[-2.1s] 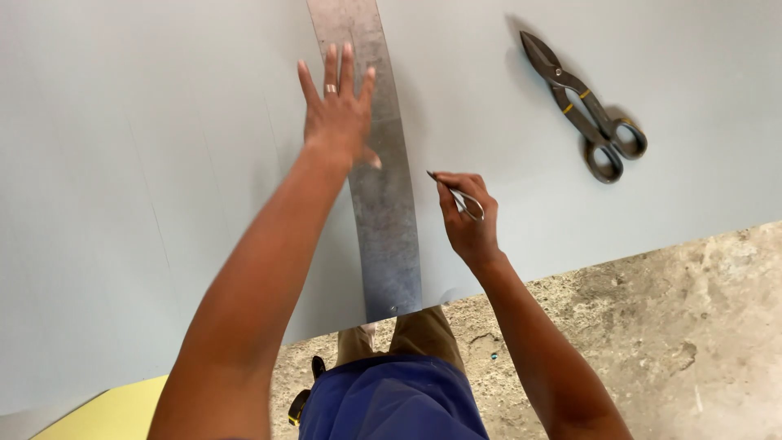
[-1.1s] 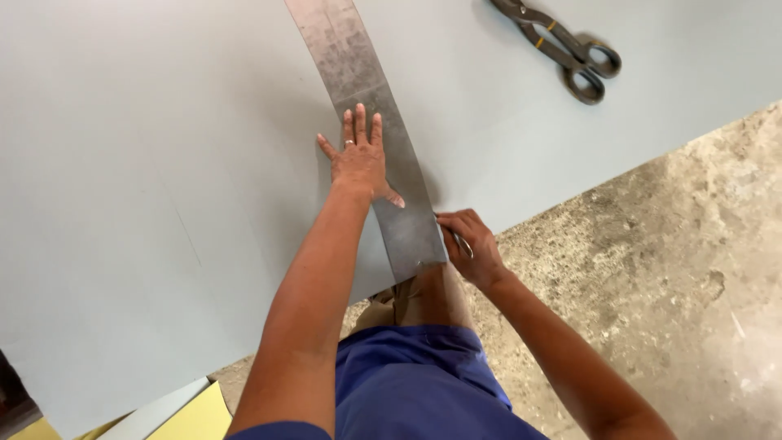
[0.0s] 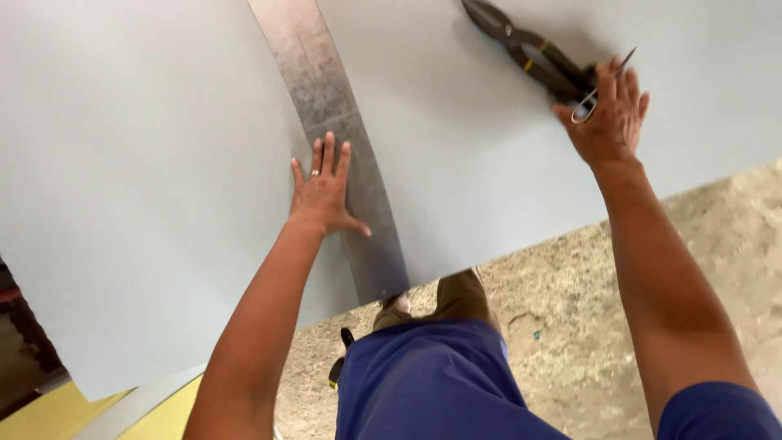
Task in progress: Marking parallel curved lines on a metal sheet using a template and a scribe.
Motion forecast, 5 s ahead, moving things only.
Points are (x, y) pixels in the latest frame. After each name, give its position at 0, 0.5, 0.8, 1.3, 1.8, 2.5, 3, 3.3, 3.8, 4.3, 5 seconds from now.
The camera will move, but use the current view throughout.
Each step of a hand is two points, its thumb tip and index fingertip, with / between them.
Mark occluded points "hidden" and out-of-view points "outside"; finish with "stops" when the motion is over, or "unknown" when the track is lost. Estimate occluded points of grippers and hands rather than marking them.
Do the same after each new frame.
curved metal template strip: (324, 104) (340, 128) (361, 138) (377, 162) (385, 171) (380, 152) (367, 140) (367, 139) (368, 142) (375, 164) (371, 148)
metal scribe with loop handle: (604, 84) (659, 85) (556, 315) (423, 325) (425, 343) (424, 341) (427, 337) (428, 338) (426, 344) (423, 343) (424, 337)
black tin snips with yellow bands: (538, 57) (629, 35) (604, 80) hidden hidden hidden hidden hidden hidden hidden hidden
left hand: (366, 242)/(341, 143) (383, 236)/(350, 138) (389, 228)/(363, 144) (370, 228)/(348, 157) (370, 214)/(348, 155) (372, 207)/(349, 157) (367, 207)/(341, 160) (366, 206)/(337, 160) (365, 206)/(337, 160) (362, 203)/(335, 158) (363, 197)/(336, 152)
right hand: (556, 111)/(599, 65) (642, 83)/(645, 91) (582, 313)/(551, 304) (434, 315)/(421, 313) (421, 321)/(414, 329) (425, 324)/(417, 325) (429, 317)/(421, 324) (426, 320)/(421, 325) (424, 323)/(419, 327) (425, 321)/(416, 328) (424, 316)/(418, 325)

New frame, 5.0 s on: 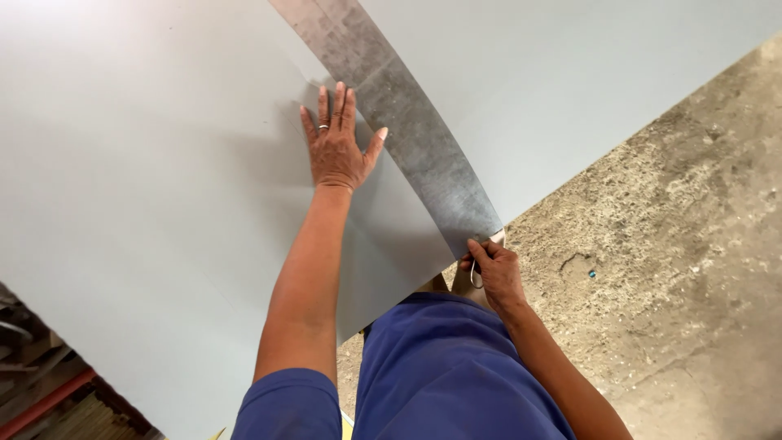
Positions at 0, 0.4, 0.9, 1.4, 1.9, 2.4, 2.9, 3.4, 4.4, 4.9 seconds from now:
curved metal template strip: (381, 83) (373, 69) (369, 69) (370, 70) (368, 69) (370, 70) (376, 87) (379, 90) (374, 70) (373, 68)

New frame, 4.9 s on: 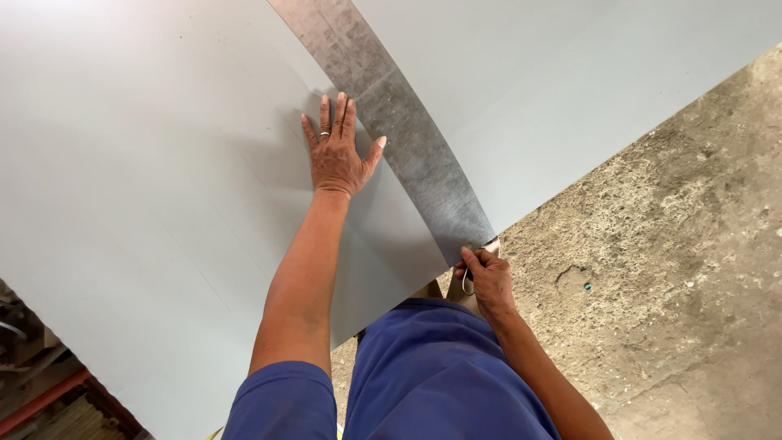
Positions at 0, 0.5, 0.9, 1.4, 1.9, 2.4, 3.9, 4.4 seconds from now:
curved metal template strip: (381, 86) (381, 81) (366, 65) (356, 18) stops
metal scribe with loop handle: (467, 271) (468, 270) (473, 275) (584, 194) outside outside (474, 124) (464, 128)
left hand: (384, 140)/(349, 101) (384, 137)/(349, 99) (396, 136)/(349, 47) (396, 130)/(353, 27) (386, 136)/(357, 33) (390, 144)/(369, 53) (422, 149)/(385, 47) (444, 205)/(405, 102)
right hand: (465, 250)/(460, 259) (465, 249)/(459, 259) (469, 252)/(465, 261) (582, 201)/(580, 179) outside outside (480, 131)/(471, 123) (465, 134)/(457, 125)

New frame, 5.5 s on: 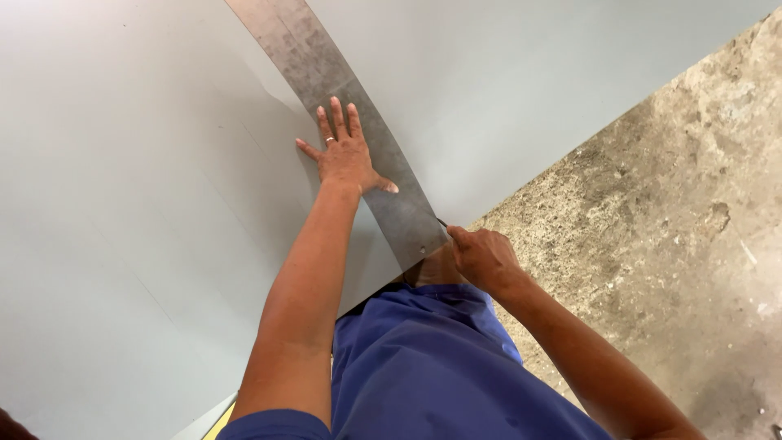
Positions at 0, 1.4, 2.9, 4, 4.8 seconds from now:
curved metal template strip: (332, 92) (333, 79) (352, 90) stops
metal scribe with loop handle: (450, 231) (447, 245) (464, 245) stops
left hand: (395, 196)/(348, 104) (398, 194)/(352, 110) (359, 129)/(327, 85) (361, 126)/(317, 80) (362, 125)/(317, 79)
right hand: (454, 240)/(449, 229) (431, 247)/(429, 254) (445, 246)/(444, 255) stops

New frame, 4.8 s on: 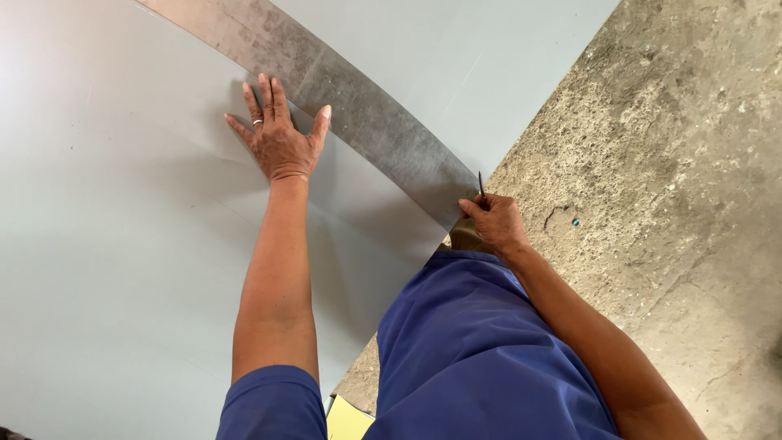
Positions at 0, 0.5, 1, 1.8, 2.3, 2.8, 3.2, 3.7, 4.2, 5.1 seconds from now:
curved metal template strip: (312, 73) (313, 69) (324, 59) (292, 41) (273, 19) (283, 25) (285, 26) (336, 68) (321, 62) (298, 22)
metal scribe with loop handle: (484, 196) (490, 194) (495, 191) (494, 189) (493, 184) (492, 183) (495, 182) (501, 181) (507, 186) outside
left hand: (330, 108)/(273, 79) (332, 106)/(277, 77) (337, 104)/(283, 75) (342, 106)/(261, 27) (328, 28)/(261, 11) (322, 16)/(252, 2) (326, 18)/(253, 9) (353, 56)/(260, 17) (358, 101)/(258, 20) (346, 94)/outside
right hand: (461, 203)/(466, 215) (466, 203)/(473, 214) (470, 202)/(475, 212) (471, 201)/(476, 211) (471, 196)/(476, 203) (470, 192)/(473, 198) (472, 191)/(477, 198) (476, 191)/(482, 199) (486, 191)/(489, 198) outside

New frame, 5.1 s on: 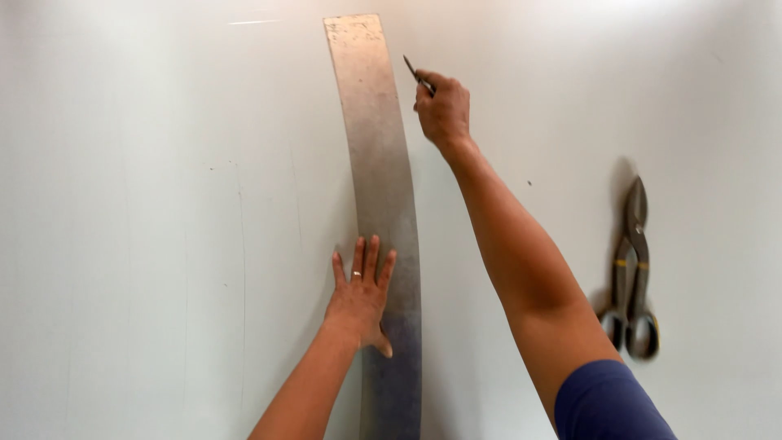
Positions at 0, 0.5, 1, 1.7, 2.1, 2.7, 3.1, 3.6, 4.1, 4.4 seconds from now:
curved metal template strip: (385, 202) (385, 202) (385, 202) (385, 202) (385, 202) (385, 202) (385, 202) (373, 195) (367, 197) (370, 201)
metal scribe with loop handle: (422, 79) (407, 38) (411, 93) outside (465, 436) outside outside outside outside outside
left hand: (385, 357)/(388, 247) (381, 356)/(390, 253) (378, 354)/(389, 254) (408, 361)/(402, 251) (403, 354)/(393, 252) (408, 347)/(401, 246) (408, 341)/(400, 243) (407, 341)/(397, 239) (413, 333)/(394, 233) (412, 332)/(396, 234)
right hand: (420, 88)/(416, 76) (411, 41)/(401, 31) (426, 110)/(419, 107) outside/(465, 434) outside/(464, 423) outside outside outside outside outside

